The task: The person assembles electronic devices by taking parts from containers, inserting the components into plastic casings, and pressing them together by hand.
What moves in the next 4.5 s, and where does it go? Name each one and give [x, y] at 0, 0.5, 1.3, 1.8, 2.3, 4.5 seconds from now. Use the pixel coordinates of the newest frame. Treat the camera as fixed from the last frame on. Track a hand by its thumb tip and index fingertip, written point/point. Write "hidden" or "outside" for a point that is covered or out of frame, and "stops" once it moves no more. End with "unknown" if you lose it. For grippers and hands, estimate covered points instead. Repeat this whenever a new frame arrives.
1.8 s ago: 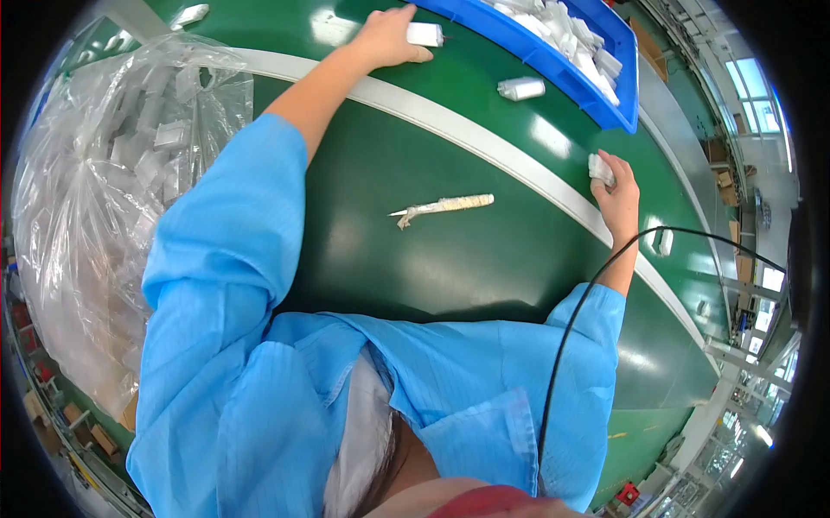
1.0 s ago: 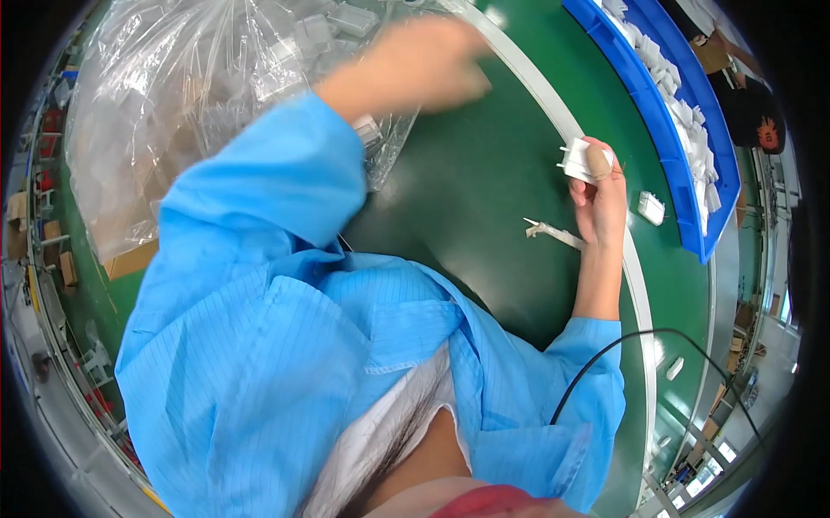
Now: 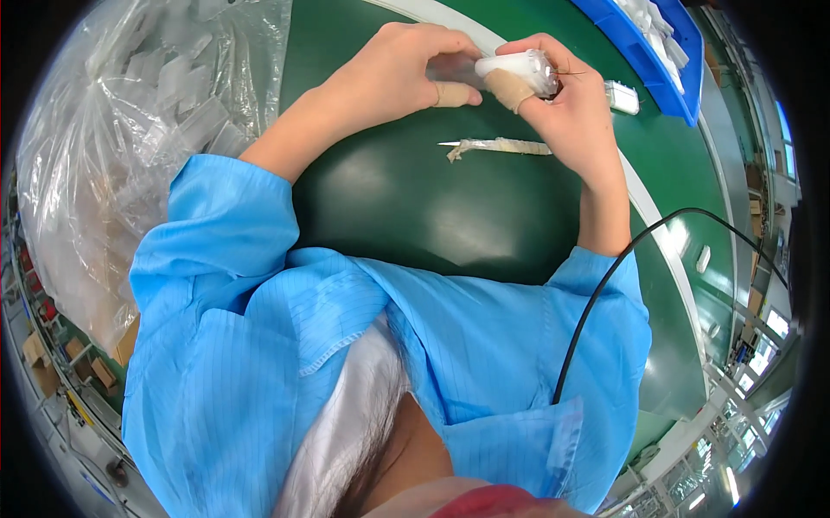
white plug charger with wires: [516, 73] [502, 70] [503, 67] [496, 65] [501, 79] hidden
clear plastic casing: [453, 70] [449, 81] [441, 70] [474, 66] [506, 98] hidden
tape-wrapped metal tweezers: [501, 145] [501, 145] [501, 145] [501, 145] hidden [506, 107]
left hand: [473, 98]/[475, 62] [475, 121]/[459, 96] [464, 91]/[472, 76] [479, 101]/[488, 51] [494, 148]/[519, 35] unknown
right hand: [504, 81]/[499, 53] [488, 72]/[482, 59] [491, 69]/[495, 53] [537, 46]/[492, 48] [523, 55]/[483, 51] [530, 130]/[498, 90]

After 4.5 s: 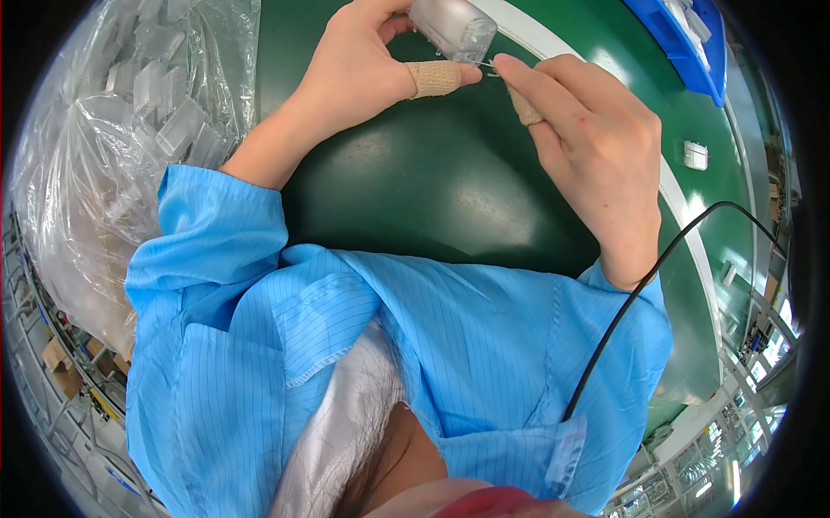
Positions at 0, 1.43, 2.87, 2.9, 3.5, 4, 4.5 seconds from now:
white plug charger with wires: hidden [455, 35] [487, 45] [479, 46] [477, 77] [472, 63] [476, 83]
clear plastic casing: hidden [439, 39] [474, 42] [473, 41] [478, 71] [473, 57] [477, 77]
tape-wrapped metal tweezers: [514, 80] [515, 177] stops
right hand: [544, 107]/[503, 61] [509, 50]/[507, 16] [549, 24]/[484, 18] [526, 35]/[481, 17] [450, 127]/[478, 24] [466, 122]/[483, 18] [469, 134]/[484, 32]

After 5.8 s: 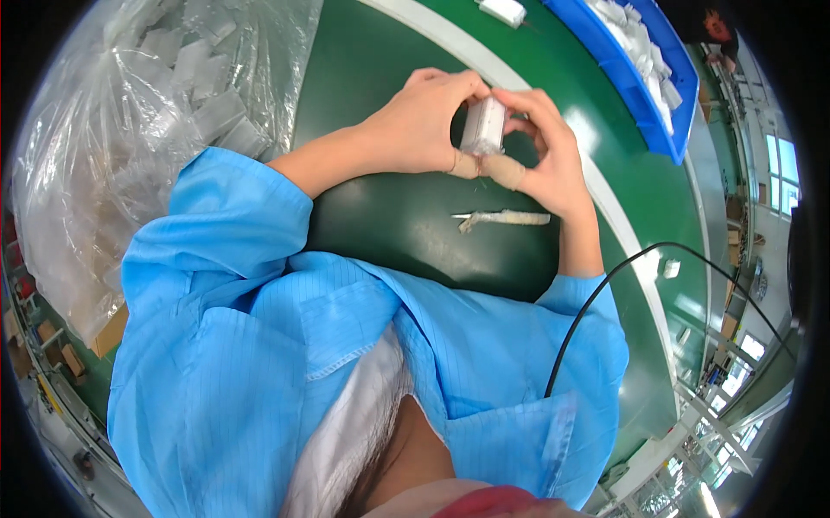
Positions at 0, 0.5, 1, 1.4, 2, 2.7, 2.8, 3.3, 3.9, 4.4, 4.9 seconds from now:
white plug charger with wires: [484, 127] [486, 108] [576, 140] [638, 172] stops
clear plastic casing: [485, 123] [487, 104] [576, 138] [638, 172] stops
white plug charger with wires: [502, 10] [502, 10] [502, 10] [518, 17] [563, 87] [519, 103] [517, 99] [510, 95] [505, 107] [445, 42] [471, 85]
clear plastic casing: hidden hidden hidden hidden [461, 62] [461, 98] [462, 96] [466, 92] [484, 131] [447, 49] [475, 85]
tape-wrapped metal tweezers: [506, 218] [506, 218] [506, 218] [506, 218] [506, 218] [506, 218] [506, 218] [506, 218] [506, 218] [502, 218] [524, 169]
left hand: [478, 166]/[483, 99] [489, 159]/[492, 93] [367, 6]/outside outside [475, 81]/[494, 54] [483, 110]/[488, 89] [483, 118]/[489, 95] [481, 115]/[485, 90] [479, 198]/[521, 74] [460, 88]/[476, 28] [483, 124]/[491, 66]
right hand: [481, 159]/[492, 92] [491, 141]/[499, 82] [566, 83]/[565, 107] [506, 3]/[536, 18] [574, 65]/[548, 59] [512, 97]/[514, 75] [510, 95]/[514, 73] [521, 86]/[531, 68] [536, 99]/[476, 87] [491, 207]/[482, 171] [515, 181]/[516, 166]

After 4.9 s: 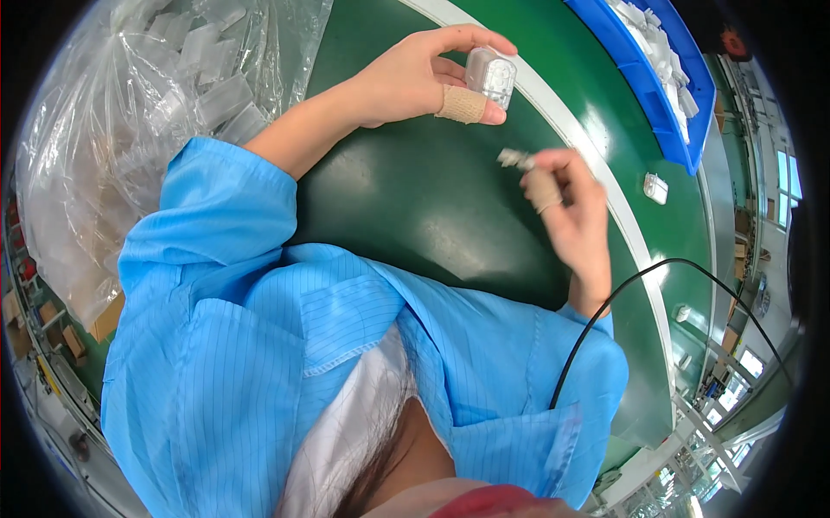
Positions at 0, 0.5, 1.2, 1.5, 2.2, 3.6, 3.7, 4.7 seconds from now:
clear plastic casing: [492, 79] [491, 77] [488, 90] [491, 91] [492, 78] [475, 90] stops
tape-wrapped metal tweezers: [538, 168] [544, 120] [531, 138] [532, 139] [530, 154] [464, 184] stops
left hand: [498, 119]/[509, 60] [487, 124]/[509, 56] [486, 138]/[511, 60] [495, 133]/[513, 58] [485, 130]/[511, 31] [482, 109]/[496, 78] stops
right hand: [529, 180]/[530, 165] [540, 123]/[543, 107] [531, 150]/[532, 136] [533, 153]/[535, 137] [511, 158]/[514, 155] [519, 113]/[525, 78] stops

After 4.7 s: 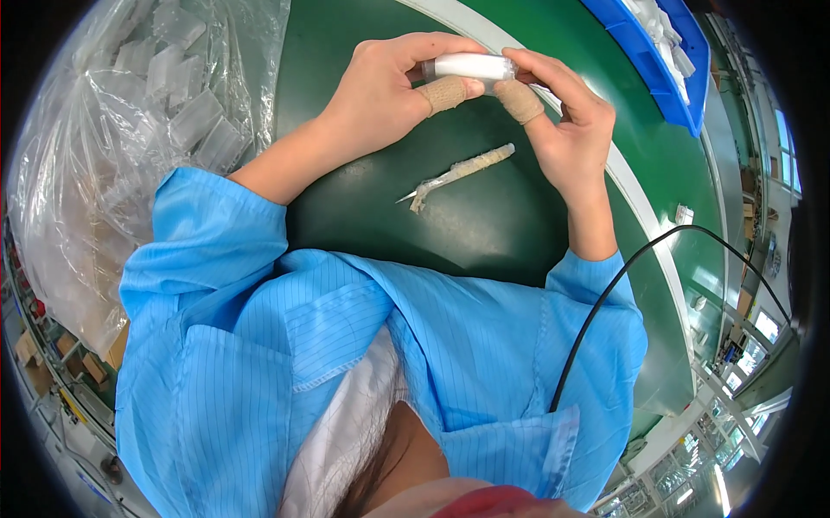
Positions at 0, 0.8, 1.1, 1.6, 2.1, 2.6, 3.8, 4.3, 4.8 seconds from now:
white plug charger with wires: [472, 69] [495, 89] [476, 96] [480, 108] [493, 87] [504, 123] [503, 128] [481, 112] [482, 113]
clear plastic casing: [459, 70] [489, 85] [470, 94] [476, 106] [493, 83] [504, 119] [504, 124] [481, 107] [482, 108]
left hand: [470, 88]/[480, 51] [474, 113]/[501, 71] [478, 109]/[497, 79] [478, 112]/[498, 83] [488, 137]/[514, 58] [476, 158]/[480, 63] [473, 163]/[486, 72] [472, 158]/[483, 72] [472, 147]/[482, 77]
right hand: [500, 89]/[506, 53] [543, 66]/[477, 46] [521, 89]/[473, 50] [510, 85]/[474, 52] [520, 91]/[499, 45] [442, 152]/[499, 59] [463, 185]/[481, 71] [458, 155]/[480, 65] [473, 135]/[480, 66]

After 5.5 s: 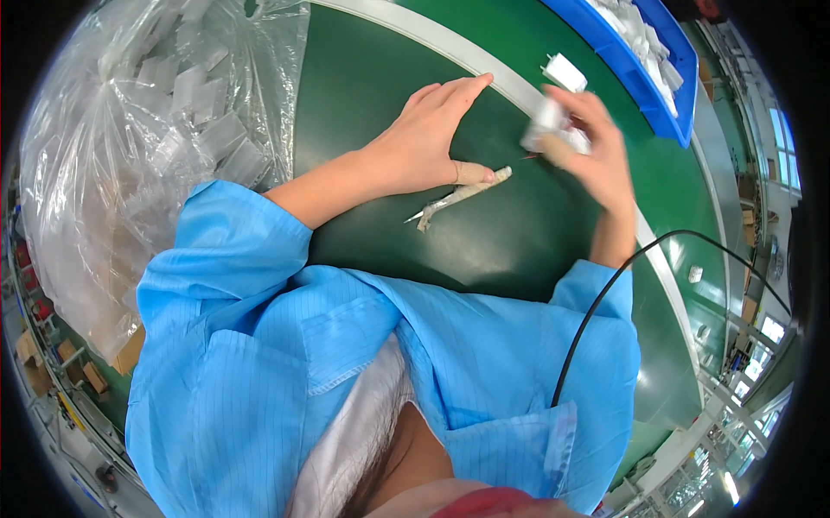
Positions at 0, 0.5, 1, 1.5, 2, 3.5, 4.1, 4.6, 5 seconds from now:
white plug charger with wires: [550, 128] [651, 168] stops
clear plastic casing: [550, 124] [651, 168] stops
white plug charger with wires: [565, 74] [575, 69] [571, 53] [558, 75] [532, 90] [502, 94] [472, 109] [438, 63] [460, 102]
clear plastic casing: hidden hidden hidden [254, 66] [461, 89] [480, 97] [470, 123] [439, 67] [465, 105]
tape-wrapped metal tweezers: [462, 193] [462, 193] [462, 193] [462, 193] [462, 193] [462, 193] [462, 193] [447, 182] [511, 106]
left hand: [485, 171]/[491, 81] [376, 46]/[372, 31] [260, 44]/[245, 23] [241, 85]/[243, 56] [469, 103]/[481, 74] [471, 142]/[506, 57] [470, 173]/[502, 64] [441, 90]/[460, 42] [472, 148]/[481, 86]
right hand: [547, 142]/[552, 93] [577, 72]/[589, 102] [563, 42]/[591, 68] [550, 70]/[542, 57] [517, 95]/[517, 75] [544, 88]/[497, 67] [516, 90]/[443, 85] [461, 191]/[459, 172] [514, 119]/[506, 98]

